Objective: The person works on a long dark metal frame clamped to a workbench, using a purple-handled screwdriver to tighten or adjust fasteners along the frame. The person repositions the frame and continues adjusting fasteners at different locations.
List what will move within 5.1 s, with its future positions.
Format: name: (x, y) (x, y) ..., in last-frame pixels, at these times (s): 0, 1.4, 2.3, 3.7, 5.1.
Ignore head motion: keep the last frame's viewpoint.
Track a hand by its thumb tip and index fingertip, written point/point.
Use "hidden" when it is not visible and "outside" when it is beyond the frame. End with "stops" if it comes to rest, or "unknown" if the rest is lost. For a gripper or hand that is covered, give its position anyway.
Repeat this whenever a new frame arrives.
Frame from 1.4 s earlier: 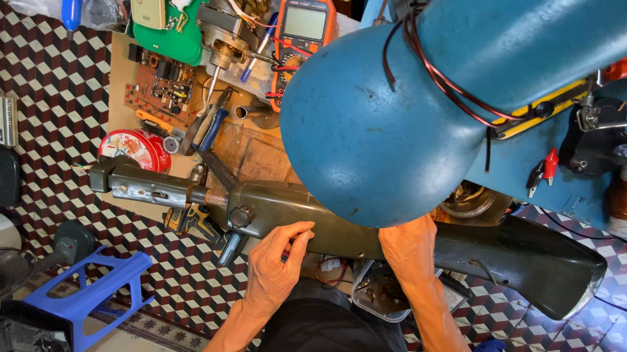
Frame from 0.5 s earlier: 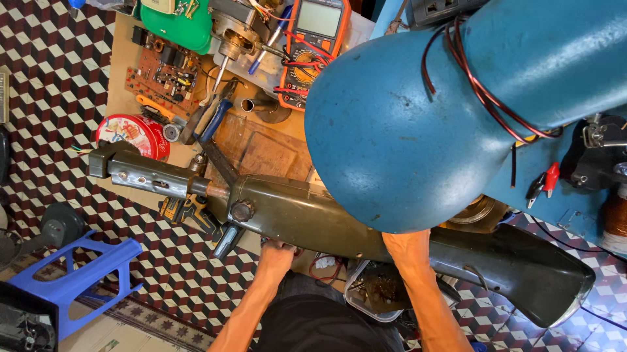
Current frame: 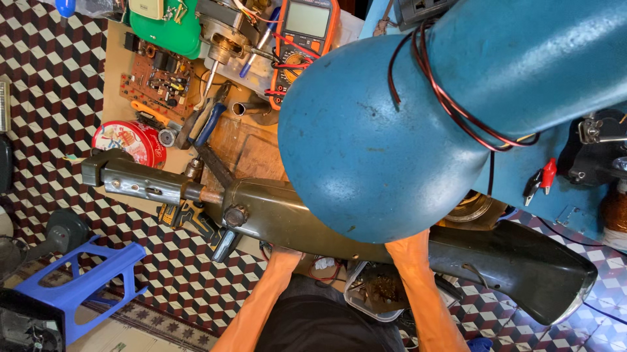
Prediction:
purple-handled screwdriver: hidden (441, 236) (454, 277) outside (198, 338)
black headlamp with white label: hidden hidden hidden (294, 258) (294, 237)
left hand: (302, 238)/(303, 238) (336, 192)/(349, 191) (341, 218)/(363, 204) (278, 325)/(287, 318) (189, 282)/(199, 283)
right hand: (379, 203)/(385, 195) (500, 260)/(493, 244) (504, 318)/(514, 294) outside (288, 221)/(303, 217)

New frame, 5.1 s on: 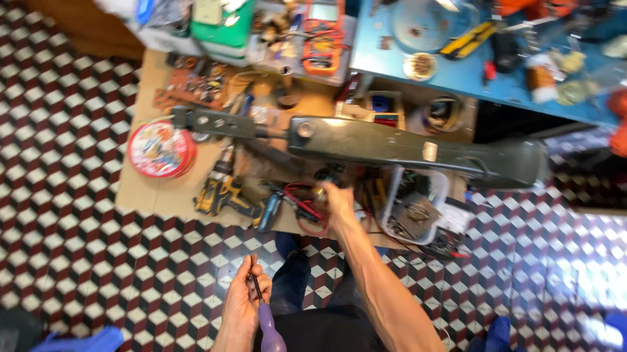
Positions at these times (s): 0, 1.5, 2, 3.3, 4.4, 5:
purple-handled screwdriver: (265, 315) (483, 254) (483, 242) (494, 236) (482, 239) (443, 275)
black headlamp with white label: (330, 180) outside outside outside (603, 177) (460, 198)
left hand: (246, 258)/(255, 258) (490, 201)/(492, 208) (483, 195)/(489, 200) (489, 188)/(495, 195) (477, 189)/(481, 196) (429, 213)/(434, 216)
right hand: (319, 182)/(327, 183) (593, 193)/outside (587, 186)/outside (594, 177)/outside (586, 180)/(607, 171) (456, 207)/(465, 187)

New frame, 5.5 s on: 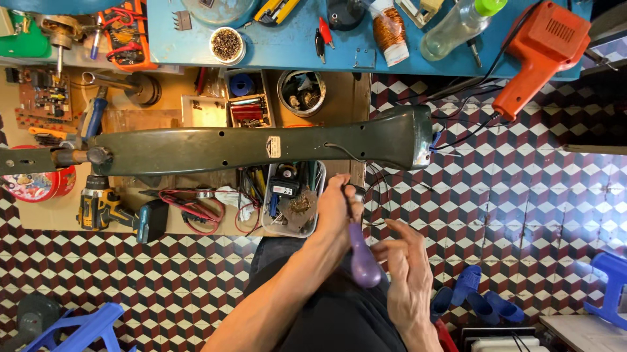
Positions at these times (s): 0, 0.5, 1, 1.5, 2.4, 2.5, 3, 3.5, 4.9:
purple-handled screwdriver: (357, 239) (417, 218) (413, 209) (411, 194) (394, 171) (394, 168) (389, 164) (384, 159) (383, 162)
left hand: (340, 178)/(347, 178) (385, 168)/(393, 168) (373, 167)/(383, 164) (368, 166)/(379, 161) (370, 165)/(383, 160) (368, 167)/(381, 162) (331, 159)/(332, 172) (325, 146)/(321, 171) (376, 151)/(392, 147)
right hand: (397, 242)/(378, 239) (411, 238)/(433, 222) (418, 226)/(434, 217) (414, 210)/(429, 200) (398, 183)/(409, 172) (396, 178)/(408, 166) (384, 163)/(400, 153) (386, 165)/(399, 143) (383, 167)/(403, 146)

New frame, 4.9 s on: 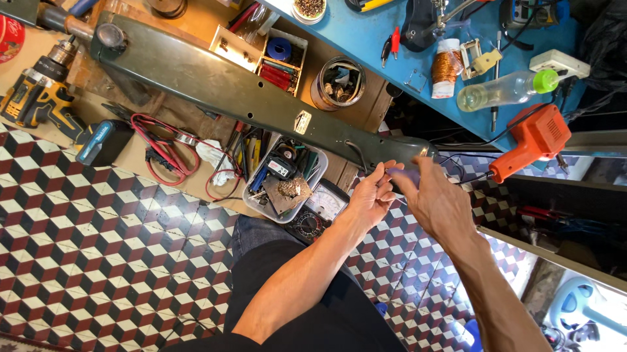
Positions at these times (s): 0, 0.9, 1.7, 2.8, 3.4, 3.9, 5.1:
purple-handled screwdriver: (398, 174) (408, 172) (401, 168) (393, 177) (399, 174) (400, 170) (415, 173)
long dark green metal frame: (240, 95) (240, 95) (240, 95) (255, 82) (256, 91) (262, 83) (270, 88)
left hand: (379, 163)/(392, 165) (378, 163)/(376, 167) (331, 138)/(338, 122) (333, 139)/(343, 115) (332, 143)/(339, 123) (334, 142)/(340, 123) (336, 148)/(341, 118)
right hand: (399, 179)/(418, 166) (407, 170)/(426, 161) (406, 175)/(426, 168) (392, 175)/(402, 186) (398, 183)/(415, 164) (404, 194)/(415, 169) (414, 174)/(426, 174)

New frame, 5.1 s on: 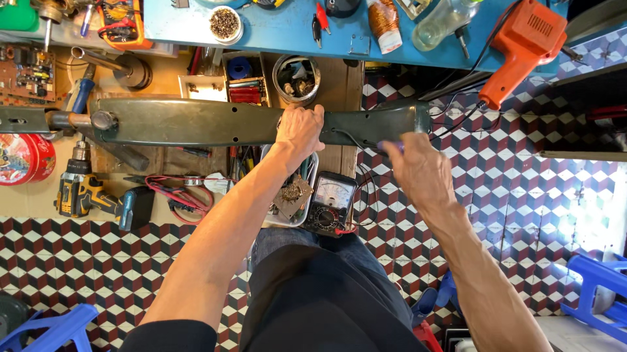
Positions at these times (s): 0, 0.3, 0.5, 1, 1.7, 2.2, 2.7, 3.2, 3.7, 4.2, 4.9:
left hand: (320, 148)/(312, 120) (320, 147)/(310, 120) (321, 147)/(311, 120) (321, 147)/(312, 120) (321, 146)/(312, 118) (320, 146)/(310, 119) (321, 147)/(312, 119) (320, 146)/(312, 117) (321, 146)/(311, 117) (308, 148)/(320, 141) (308, 165)/(316, 152)
right hand: (383, 147)/(400, 142) (385, 146)/(400, 139) (380, 151)/(397, 131) (387, 146)/(405, 135) (380, 150)/(402, 138) (377, 148)/(396, 129) (384, 142)/(402, 140) (374, 148)/(388, 129) (381, 148)/(393, 128) (384, 146)/(397, 129) (380, 144)/(395, 135)

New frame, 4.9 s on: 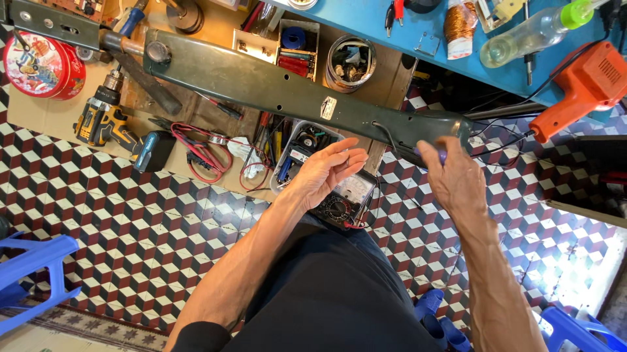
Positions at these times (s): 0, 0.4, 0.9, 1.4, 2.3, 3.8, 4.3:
purple-handled screwdriver: (425, 153) (430, 150) (426, 155) (439, 158) (342, 145) (369, 172) (444, 197)
left hand: (345, 151)/(354, 141) (348, 176)/(353, 170) (342, 194)/(347, 190) (342, 196)/(347, 192) (289, 159)/(290, 157) (303, 152)/(299, 149) (352, 146)/(353, 138)
right hand: (425, 150)/(441, 145) (435, 142)/(455, 153) (425, 158)/(440, 151) (440, 158)/(452, 158) (337, 145)/(350, 141) (375, 177)/(379, 178) (458, 208)/(457, 206)

